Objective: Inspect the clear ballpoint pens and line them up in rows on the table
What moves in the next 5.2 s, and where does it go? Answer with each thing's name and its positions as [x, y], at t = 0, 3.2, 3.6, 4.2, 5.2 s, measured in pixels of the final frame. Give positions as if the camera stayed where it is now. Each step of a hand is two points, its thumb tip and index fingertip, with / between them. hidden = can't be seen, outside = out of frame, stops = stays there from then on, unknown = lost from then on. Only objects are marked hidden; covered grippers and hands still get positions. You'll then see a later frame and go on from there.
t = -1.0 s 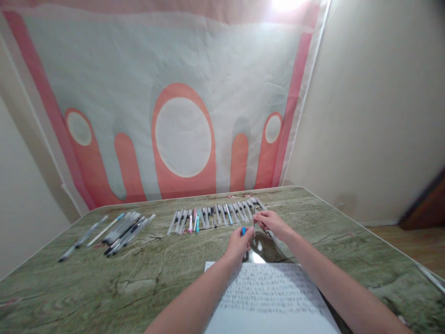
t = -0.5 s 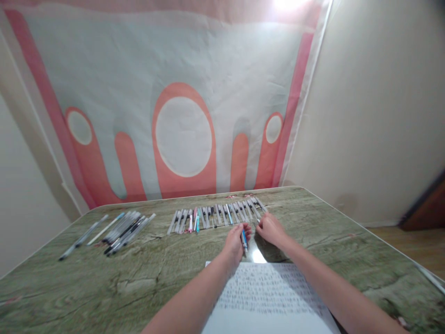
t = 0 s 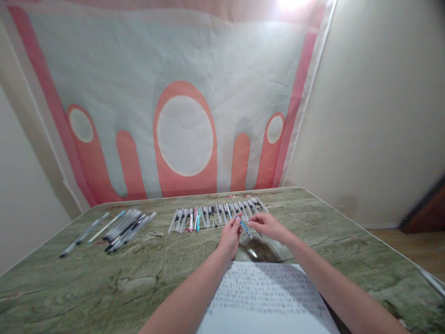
blue pen: [245, 227] [263, 233] stops
handwritten paper pad: [264, 298] [179, 313] [173, 309] [148, 304] [161, 294]
clear ballpoint pen: hidden hidden [142, 228] [213, 211] [241, 225]
left hand: [240, 219]/[243, 215] [153, 224]/[153, 222] [148, 225]/[142, 226] [215, 206]/[218, 205] [245, 221]/[247, 225]
right hand: [251, 224]/[250, 226] [197, 333]/[192, 311] [180, 332]/[172, 312] [202, 277]/[193, 279] [245, 212]/[244, 215]

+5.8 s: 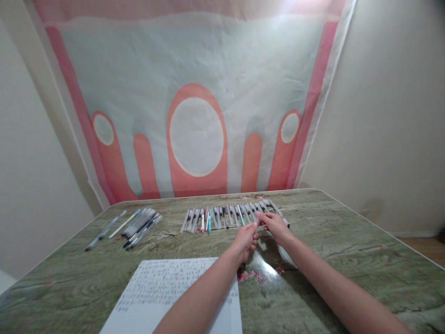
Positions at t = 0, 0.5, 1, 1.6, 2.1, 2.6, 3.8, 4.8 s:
clear ballpoint pen: [254, 231] [252, 245] [252, 244] [253, 245] [253, 244] [255, 242] [245, 219] [243, 219]
left hand: [257, 222]/[261, 224] [256, 229]/[258, 226] [254, 227]/[257, 225] [257, 229]/[261, 228] [256, 228]/[260, 227] [253, 226]/[257, 225] [244, 219]/[243, 218] [244, 219]/[242, 221]
right hand: [259, 214]/[258, 221] [263, 222]/[265, 223] [260, 217]/[259, 221] [264, 218]/[264, 221] [271, 232]/[268, 232] [264, 220]/[268, 226] [255, 225]/[257, 234] [257, 223]/[257, 232]

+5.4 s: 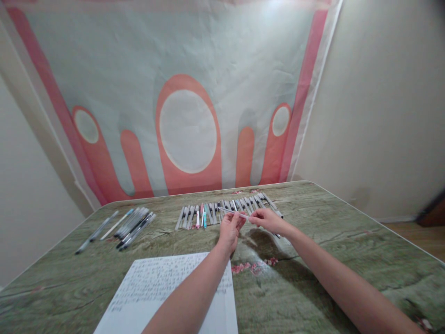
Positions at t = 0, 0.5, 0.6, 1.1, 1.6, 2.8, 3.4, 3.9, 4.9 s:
clear ballpoint pen: [237, 213] [236, 213] [236, 213] [234, 214] [236, 213] [232, 214] [248, 222] [250, 223] [260, 236]
thin black pen refill: hidden hidden hidden hidden hidden [263, 232] [264, 231] [271, 238] [266, 236]
left hand: [238, 214]/[236, 216] [237, 214]/[235, 216] [237, 214]/[235, 216] [237, 214]/[235, 216] [237, 214]/[235, 216] [236, 213]/[235, 214] [252, 219]/[252, 224] [252, 221]/[253, 223] [262, 236]/[254, 225]
right hand: [250, 219]/[252, 223] [251, 218]/[251, 225] [251, 221]/[252, 223] [255, 221]/[251, 221] [252, 221]/[252, 224] [283, 239]/[286, 243] [276, 243]/[282, 245] [268, 224]/[262, 221] [267, 223]/[263, 223]

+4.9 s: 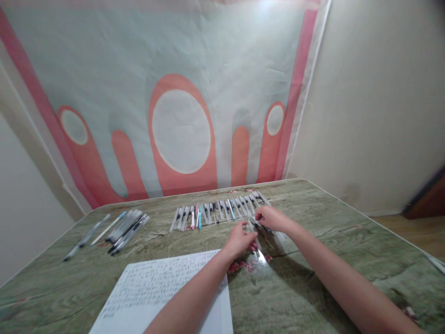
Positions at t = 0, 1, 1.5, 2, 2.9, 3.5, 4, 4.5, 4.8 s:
clear ballpoint pen: [253, 236] [244, 243] [244, 243] [244, 243] [245, 226] [251, 224] [250, 224] hidden hidden
clear ballpoint pen: hidden hidden hidden [155, 216] [229, 228] stops
left hand: [257, 235]/[249, 224] [229, 208]/[226, 205] unknown
right hand: [262, 221]/[257, 221] [226, 273]/[220, 266] [213, 309]/[202, 290] [209, 305]/[199, 288] [245, 245]/[243, 246] [253, 239]/[250, 240] [256, 238]/[251, 238] [248, 230]/[245, 230] [245, 227]/[243, 227]

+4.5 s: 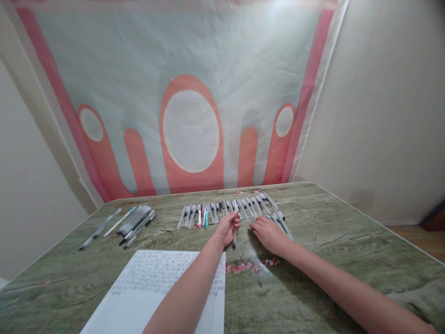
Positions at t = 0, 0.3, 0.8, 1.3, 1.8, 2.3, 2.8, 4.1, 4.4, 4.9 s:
clear ballpoint pen: [235, 230] [235, 230] [243, 230] [245, 227] [245, 229] [242, 240] [242, 239] [245, 235] [246, 233] [241, 239]
left hand: [237, 213]/[238, 214] [237, 213]/[238, 214] [248, 217]/[248, 219] [250, 215]/[256, 221] [251, 215]/[257, 220] [247, 220]/[247, 221] [246, 219]/[247, 221] [254, 222]/[253, 227] stops
right hand: [255, 231]/[252, 231] [252, 228]/[249, 228] [252, 207]/[249, 214] [251, 210]/[251, 219] [250, 210]/[251, 218] [254, 219]/[256, 219] [256, 222]/[254, 220] [253, 214]/[254, 220] [252, 214]/[254, 220] [257, 210]/[258, 217]

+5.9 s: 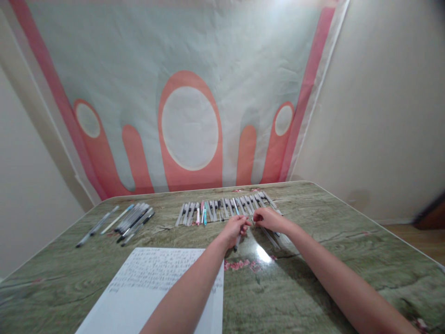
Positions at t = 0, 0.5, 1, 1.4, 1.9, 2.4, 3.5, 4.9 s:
clear ballpoint pen: [238, 236] [239, 235] [236, 216] [240, 214] [240, 212] stops
left hand: [247, 219]/[248, 220] [246, 217]/[247, 217] [227, 205]/[228, 205] [236, 208]/[235, 205] [234, 207]/[232, 206] [232, 207]/[231, 208] stops
right hand: [259, 224]/[256, 223] [259, 223]/[256, 222] [248, 228]/[251, 236] [251, 224]/[254, 231] [250, 219]/[251, 226] [250, 215]/[250, 224] [250, 214]/[250, 224] [252, 220]/[251, 223]

